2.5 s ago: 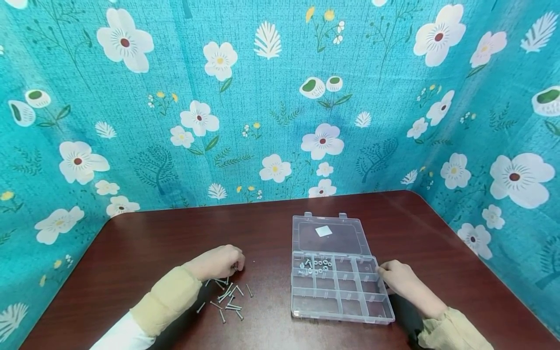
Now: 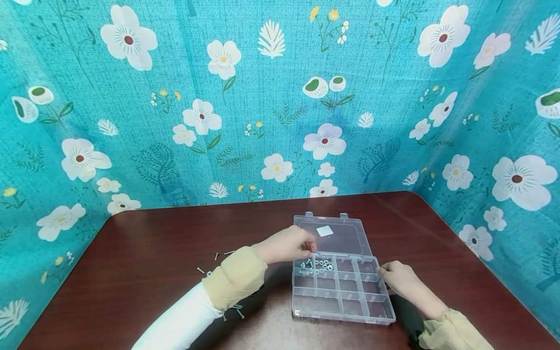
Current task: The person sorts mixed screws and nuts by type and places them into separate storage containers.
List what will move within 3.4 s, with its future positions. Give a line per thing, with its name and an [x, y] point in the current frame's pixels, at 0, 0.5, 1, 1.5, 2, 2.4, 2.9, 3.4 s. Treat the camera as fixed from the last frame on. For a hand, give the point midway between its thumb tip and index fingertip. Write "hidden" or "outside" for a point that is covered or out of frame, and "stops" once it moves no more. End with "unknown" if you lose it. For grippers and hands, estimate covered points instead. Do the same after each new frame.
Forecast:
small metal nut: [209, 273] [209, 273] [209, 273] [209, 273] [212, 274] [216, 275] [233, 270] [266, 267]
left hand: [317, 254] [286, 243] [254, 247] [221, 262] [215, 275] [220, 277] [237, 273] [270, 270]

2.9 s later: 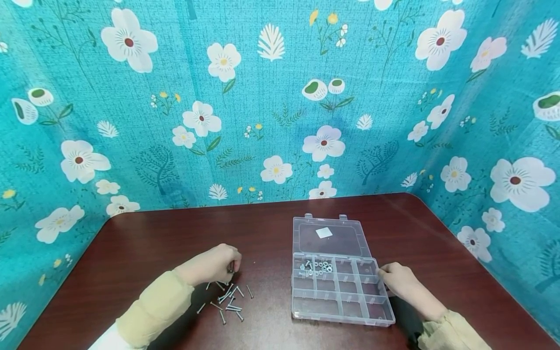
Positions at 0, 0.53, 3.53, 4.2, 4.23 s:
small metal nut: [233, 271] [266, 268] hidden hidden hidden
long silver screw: [249, 291] [249, 291] [251, 292] [261, 296] [262, 296]
left hand: [237, 275] [270, 271] [255, 293] [261, 299] [263, 300]

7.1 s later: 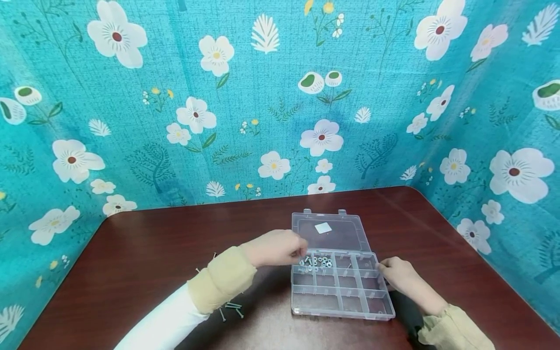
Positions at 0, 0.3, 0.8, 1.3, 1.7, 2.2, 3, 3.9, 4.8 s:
long silver screw: hidden hidden [220, 283] [220, 283] [220, 283] [223, 286] [261, 272] [314, 249] [343, 248]
left hand: [305, 257] [278, 248] [248, 249] [230, 271] [225, 284] [226, 286] [262, 275] [317, 248] [349, 248]

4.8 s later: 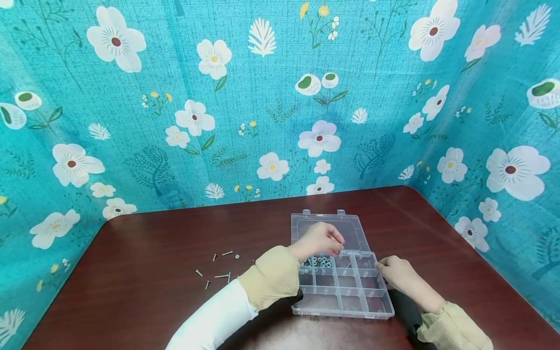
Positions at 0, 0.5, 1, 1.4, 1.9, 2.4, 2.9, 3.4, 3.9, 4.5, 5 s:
long silver screw: [342, 248] [342, 262] stops
long silver screw: [216, 304] [216, 304] [216, 304] [216, 304] [216, 304] [216, 304] [217, 305] [219, 306] [240, 311] [276, 285] [309, 259]
left hand: [348, 248] [346, 252] [328, 265] [304, 272] [274, 275] [245, 290] [221, 305] [219, 308] [239, 307] [280, 284] [312, 260]

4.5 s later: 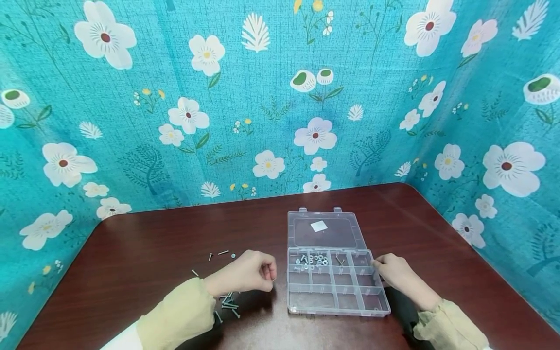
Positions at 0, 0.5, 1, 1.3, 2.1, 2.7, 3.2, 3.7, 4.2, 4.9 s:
long silver screw: [272, 284] [305, 258] [325, 248] [335, 245] [336, 261] stops
small metal nut: [233, 256] [233, 256] [233, 256] [233, 256] hidden hidden hidden [238, 257] [246, 261] [296, 253]
left hand: [275, 283] [307, 258] [331, 247] [341, 243] [308, 245] [259, 247] [244, 254] [238, 262] [247, 263] [300, 256]

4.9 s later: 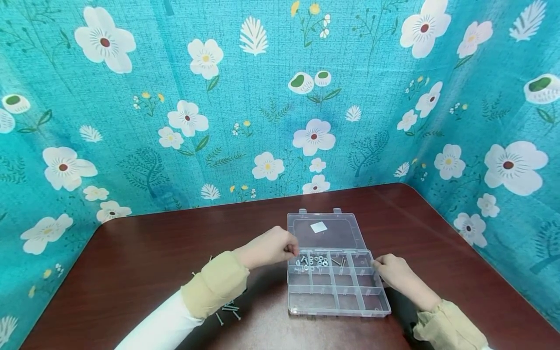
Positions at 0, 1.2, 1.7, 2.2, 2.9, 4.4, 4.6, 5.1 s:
small metal nut: [296, 254] [355, 253] [357, 258] stops
small silver screw: hidden hidden hidden hidden hidden [261, 294] [274, 291] [302, 273]
left hand: [299, 257] [360, 254] [355, 256] [324, 270] [268, 287] [263, 297] [277, 293] [305, 276]

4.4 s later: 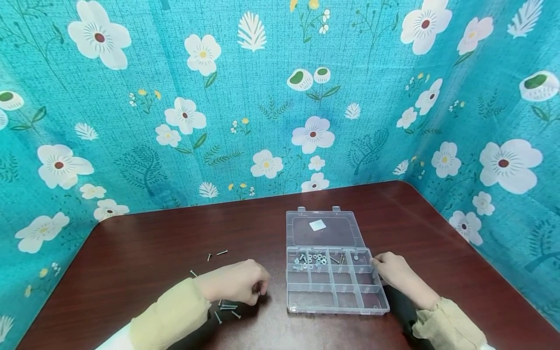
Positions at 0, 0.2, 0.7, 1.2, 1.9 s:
small silver screw: [260, 294] [273, 291] [301, 272] [331, 253] [355, 248]
left hand: [262, 296] [276, 293] [304, 275] [336, 258] [359, 249]

